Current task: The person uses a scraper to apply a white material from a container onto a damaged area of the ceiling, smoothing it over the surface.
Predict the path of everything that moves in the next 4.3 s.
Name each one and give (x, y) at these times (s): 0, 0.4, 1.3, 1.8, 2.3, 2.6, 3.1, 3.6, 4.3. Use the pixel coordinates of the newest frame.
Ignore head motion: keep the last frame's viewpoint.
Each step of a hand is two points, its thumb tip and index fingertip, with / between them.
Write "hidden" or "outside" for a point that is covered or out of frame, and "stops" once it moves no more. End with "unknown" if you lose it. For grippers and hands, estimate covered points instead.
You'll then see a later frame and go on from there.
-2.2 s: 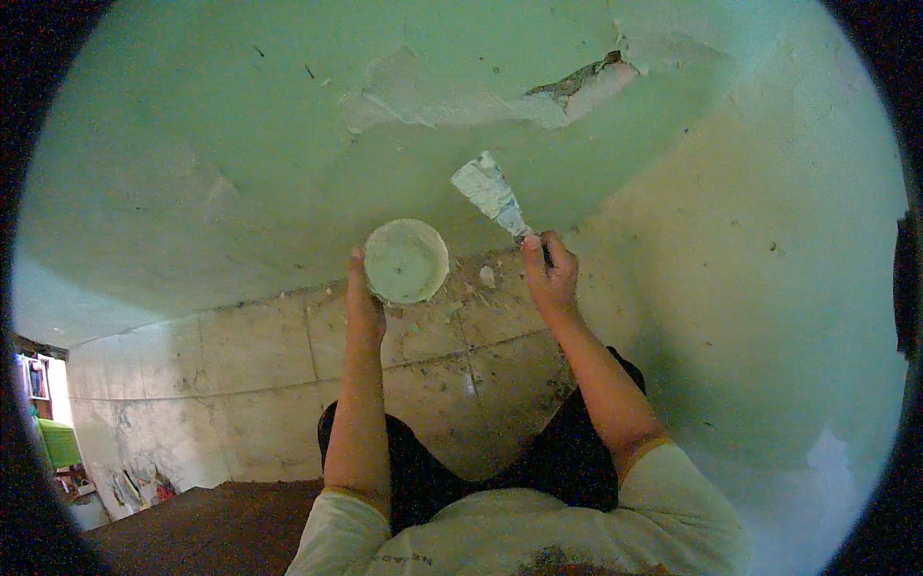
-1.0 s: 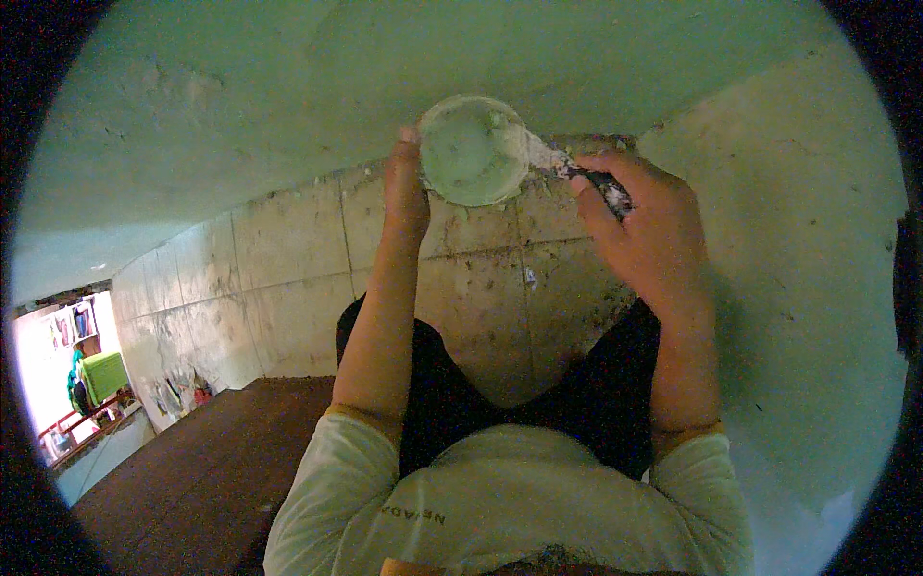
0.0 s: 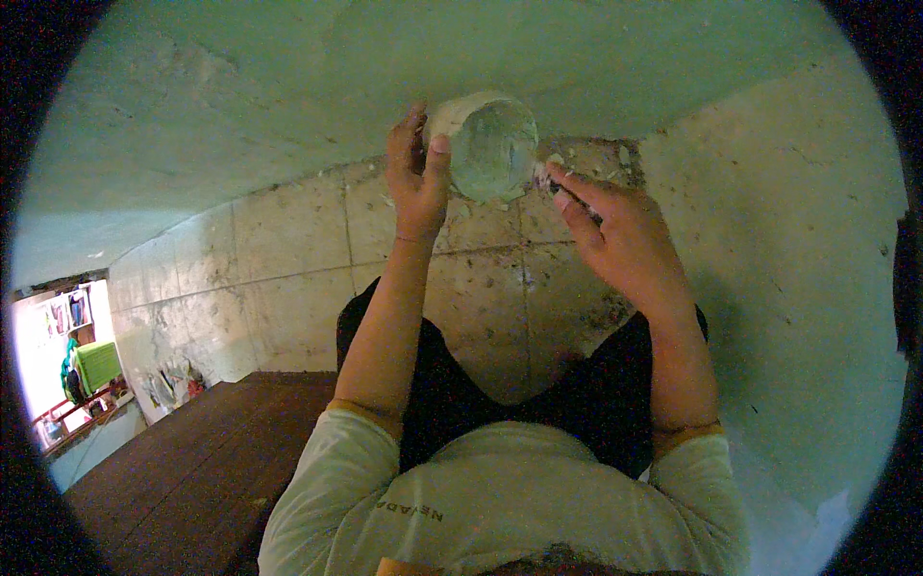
round plastic tub of white putty: (485, 145) (450, 136) (457, 128) (476, 126) (479, 128) (478, 129) (477, 127) (454, 125) (436, 139)
putty scraper with dark handle: (538, 173) (516, 179) (468, 197) (481, 183) (496, 171) (495, 175) (502, 162) (493, 172) (782, 101)
left hand: (444, 136)/(414, 105) (387, 140)/(369, 105) (388, 150)/(383, 104) (417, 156)/(401, 103) (425, 149)/(403, 112) (415, 151)/(407, 113) (414, 148)/(412, 111) (393, 150)/(405, 133) (376, 151)/(402, 135)
right hand: (565, 202)/(558, 172) (538, 217)/(537, 186) (491, 236)/(482, 208) (503, 226)/(482, 202) (525, 213)/(501, 204) (530, 218)/(509, 202) (539, 206)/(518, 195) (533, 213)/(521, 199) (823, 212)/(810, 168)

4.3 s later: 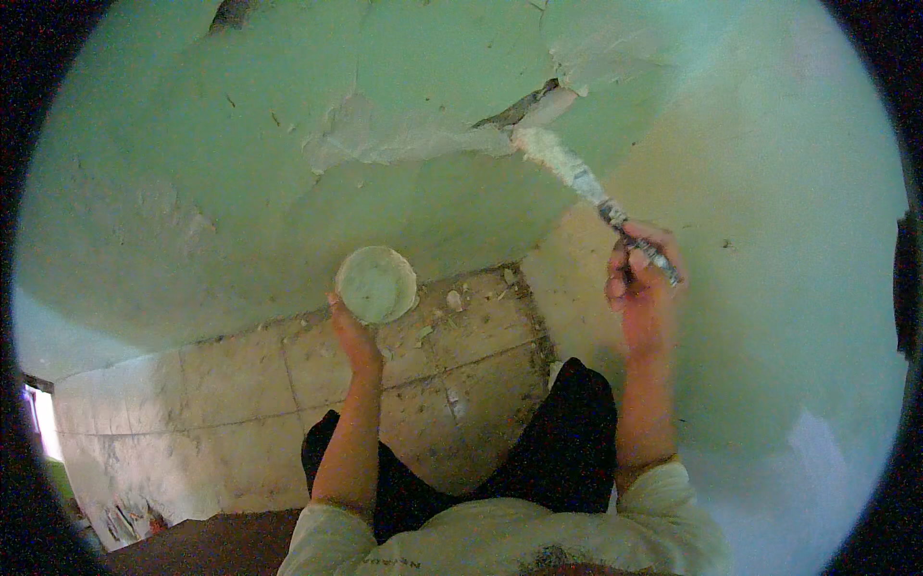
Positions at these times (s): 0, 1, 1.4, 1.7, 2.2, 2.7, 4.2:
putty scraper with dark handle: (598, 199) (601, 94) (600, 77) (615, 72) (619, 104) (625, 73) (599, 95)
right hand: (639, 247)/(628, 226) (645, 61)/(634, 81) (641, 43)/(628, 61) (654, 39)/(637, 55) (661, 69)/(648, 86) (671, 49)/(653, 64) (643, 60)/(625, 78)

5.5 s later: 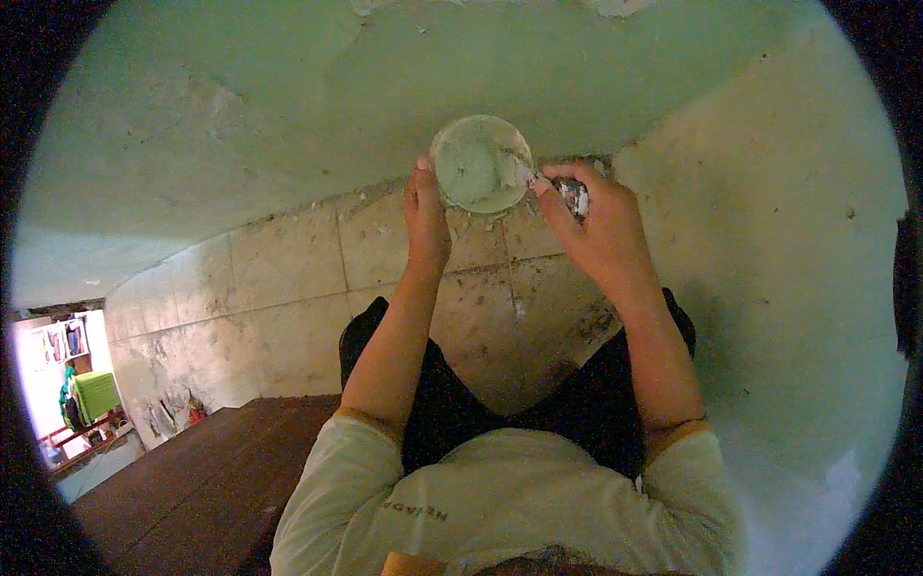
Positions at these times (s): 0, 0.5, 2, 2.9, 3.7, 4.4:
round plastic tub of white putty: (480, 164) (500, 178) (474, 156) (465, 152) (464, 162) (467, 159)
putty scraper with dark handle: (537, 179) (503, 196) (508, 165) (525, 177) (779, 70) outside
left hand: (425, 164)/(443, 153) (453, 163)/(458, 147) (407, 160)/(438, 147) stops
right hand: (546, 188)/(557, 177) (513, 223)/(515, 200) (534, 180)/(521, 192) (561, 192)/(553, 179) (834, 139)/(818, 114) unknown

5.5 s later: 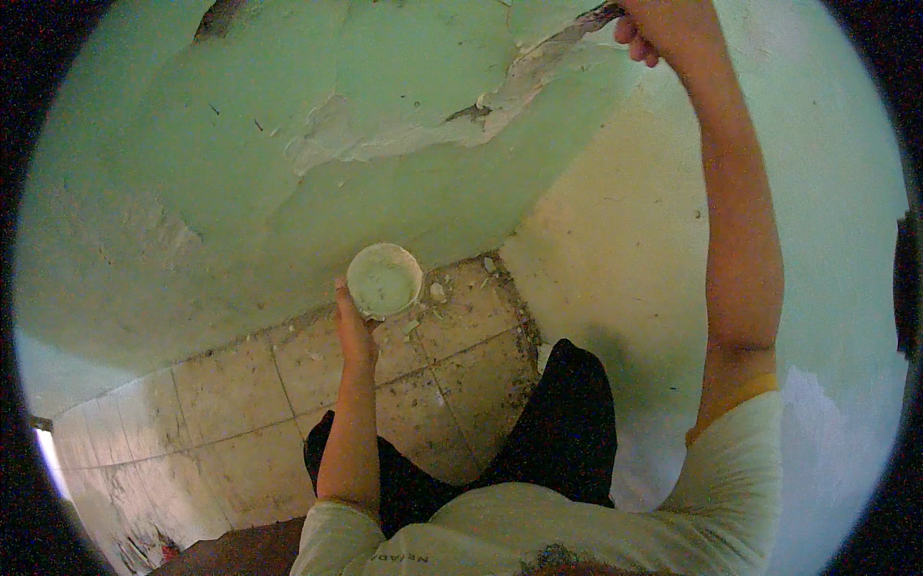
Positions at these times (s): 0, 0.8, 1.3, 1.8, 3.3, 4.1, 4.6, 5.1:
round plastic tub of white putty: (384, 281) (381, 280) (382, 279) (383, 277) (415, 277) (451, 233) (640, 14) (390, 317)
putty scraper with dark handle: (574, 30) (555, 68) (567, 51) (567, 63) (455, 256) (564, 76) hidden (785, 96)
left hand: (337, 285)/(358, 279) (333, 285)/(355, 280) (334, 283)/(357, 276) (334, 282)/(357, 275) (370, 275)/(383, 276) (368, 202)/(404, 212) unknown
right hand: outside/(623, 12) (583, 16)/(600, 44) (598, 5)/(615, 33) (605, 21)/(621, 51) (475, 229)/(481, 226) (588, 81)/(568, 65) unknown

